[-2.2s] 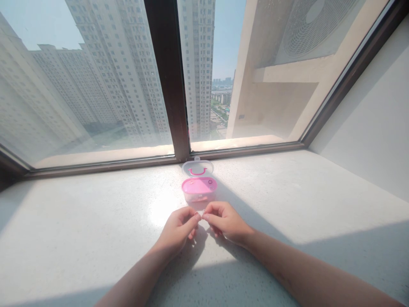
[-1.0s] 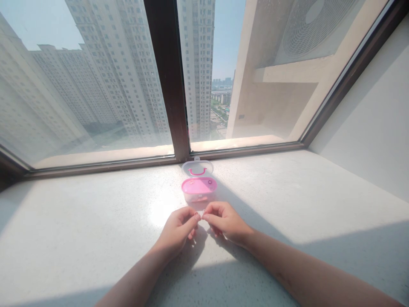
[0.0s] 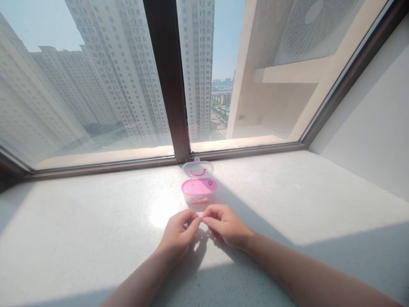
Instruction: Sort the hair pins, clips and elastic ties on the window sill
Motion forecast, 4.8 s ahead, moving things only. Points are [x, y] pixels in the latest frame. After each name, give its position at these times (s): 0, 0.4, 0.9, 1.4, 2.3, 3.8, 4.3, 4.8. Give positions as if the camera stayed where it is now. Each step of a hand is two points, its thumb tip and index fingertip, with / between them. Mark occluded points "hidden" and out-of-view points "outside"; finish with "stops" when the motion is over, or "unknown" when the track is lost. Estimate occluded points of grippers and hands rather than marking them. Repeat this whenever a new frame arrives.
small pale hair clip: [201, 216] [201, 218] [202, 221] [203, 221] [201, 215] [191, 185] [191, 188] [191, 188]
left hand: [202, 218]/[200, 227] [199, 223]/[198, 233] [202, 224]/[202, 232] [202, 226]/[198, 208] [196, 217]/[201, 215] [192, 188]/[192, 186] [182, 173]/[179, 175] [192, 196]/[181, 165]
right hand: [202, 220]/[205, 225] [203, 222]/[202, 228] [203, 222]/[198, 224] [202, 220]/[205, 225] [204, 223]/[204, 224] [203, 233]/[199, 231] [204, 235]/[200, 233] [216, 191]/[220, 174]

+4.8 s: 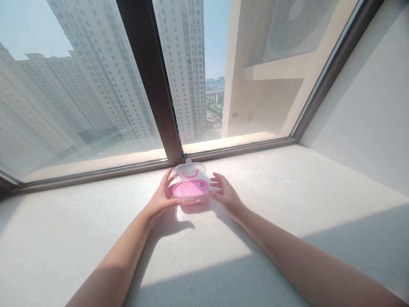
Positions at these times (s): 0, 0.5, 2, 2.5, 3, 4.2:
clear and pink plastic box with lid: [191, 190] [191, 191] [191, 199] [195, 203] stops
left hand: [183, 199]/[173, 168] [188, 202]/[176, 169] [182, 201]/[186, 193] [188, 201]/[197, 197] stops
right hand: [208, 192]/[213, 174] [206, 199]/[206, 177] [203, 201]/[197, 186] [198, 212]/[192, 193] [196, 216]/[191, 192] [200, 205]/[192, 192]

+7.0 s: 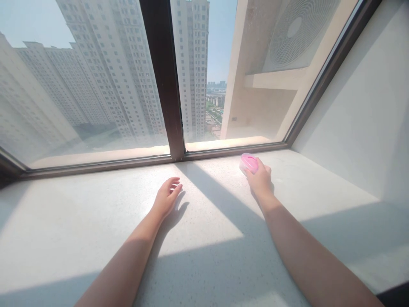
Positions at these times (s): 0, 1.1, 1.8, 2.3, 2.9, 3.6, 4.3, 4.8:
left hand: [181, 185]/[182, 180] [188, 192]/[176, 204] stops
right hand: [247, 169]/[259, 158] [207, 190]/[210, 199] [207, 193]/[211, 201] stops

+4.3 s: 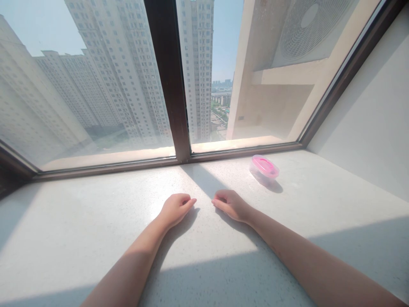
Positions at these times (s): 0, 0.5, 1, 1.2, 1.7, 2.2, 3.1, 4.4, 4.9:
right hand: [214, 201]/[219, 208] [214, 201]/[220, 208] [215, 200]/[220, 207] [214, 201]/[219, 208] [214, 201]/[220, 208] [214, 201]/[220, 208] [214, 201]/[220, 208] [214, 201]/[220, 208] [232, 179]/[233, 183]

